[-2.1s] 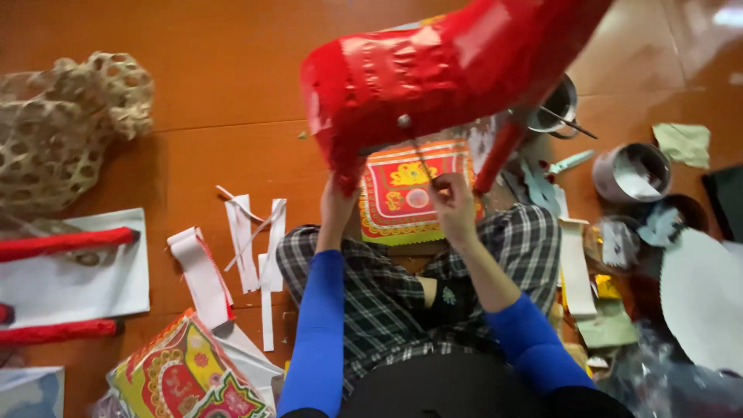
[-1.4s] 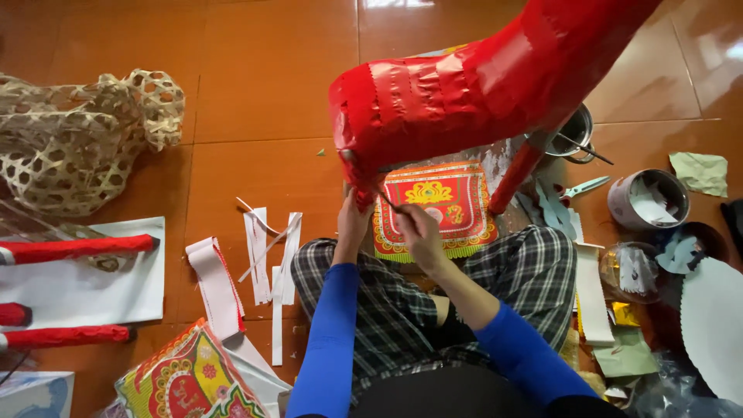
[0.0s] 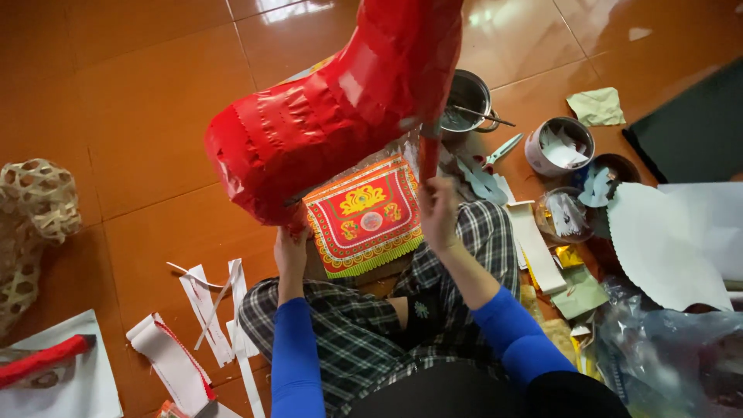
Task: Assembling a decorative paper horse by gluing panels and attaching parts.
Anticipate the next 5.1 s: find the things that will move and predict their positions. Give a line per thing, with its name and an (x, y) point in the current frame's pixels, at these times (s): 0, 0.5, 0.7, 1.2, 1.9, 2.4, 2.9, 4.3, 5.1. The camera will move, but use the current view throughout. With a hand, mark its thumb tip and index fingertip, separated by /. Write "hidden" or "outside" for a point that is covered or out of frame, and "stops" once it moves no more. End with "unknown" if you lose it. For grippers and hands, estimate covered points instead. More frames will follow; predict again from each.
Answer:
thin dark glue brush: (418, 160) (485, 99) (462, 113) (438, 131) (410, 200) (391, 249) (373, 205) (457, 108) (446, 114)
left hand: (310, 225)/(290, 216) (305, 236)/(292, 236) (326, 253)/(323, 254) (329, 267)/(327, 260) (362, 264)/(357, 239) (362, 273)/(361, 246) (362, 270)/(359, 246) (364, 258)/(356, 232) (363, 260)/(353, 234)
right hand: (419, 184)/(426, 179) (471, 140)/(472, 135) (480, 125)/(482, 126) (445, 163)/(447, 150) (468, 223)/(464, 218) (410, 256)/(402, 251) (401, 225)/(389, 214) (473, 130)/(470, 129) (440, 137)/(438, 126)

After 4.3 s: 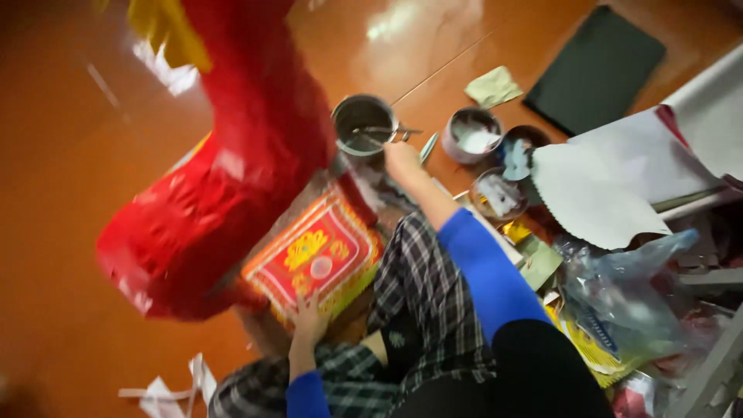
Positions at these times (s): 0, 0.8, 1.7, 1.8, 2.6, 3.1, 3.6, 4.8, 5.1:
thin dark glue brush: (370, 138) (363, 145) (386, 162) stops
pale blue scalloped paper cutout: (414, 198) (414, 198) (414, 198) (414, 198) (409, 184) (414, 189) (434, 205) (309, 324) (314, 313)
left hand: (334, 308)/(319, 285) (334, 311)/(316, 287) (334, 319)/(319, 295) (337, 317)/(320, 294) (342, 312)/(325, 290) (343, 314)/(325, 290) (336, 304)/(323, 288) (309, 292)/(298, 295) (300, 296)/(303, 299)
right hand: (391, 154)/(389, 153) (365, 168)/(360, 158) (409, 209)/(416, 194) (411, 211)/(417, 192) (414, 200)/(423, 191) (427, 189)/(429, 180) (417, 205)/(421, 207) (329, 325)/(327, 314) (334, 320)/(333, 306)

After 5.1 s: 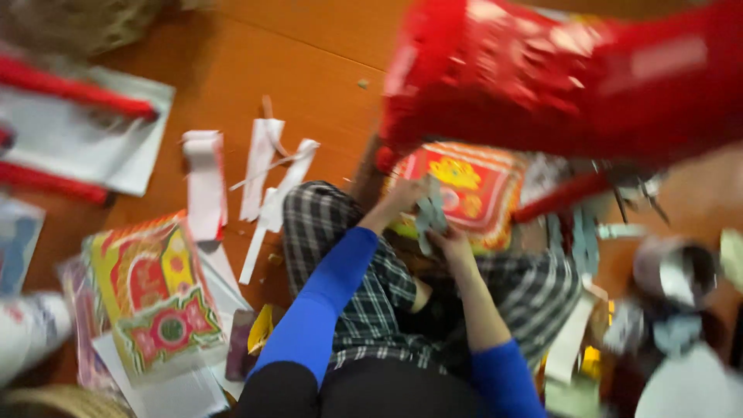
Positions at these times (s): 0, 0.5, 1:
pale blue scalloped paper cutout: (431, 214) (446, 192) (448, 210)
left hand: (428, 189)/(424, 192) (438, 184)/(443, 173) (454, 197)/(470, 171)
right hand: (427, 231)/(434, 221) (437, 209)/(444, 204) (454, 213)/(466, 211)

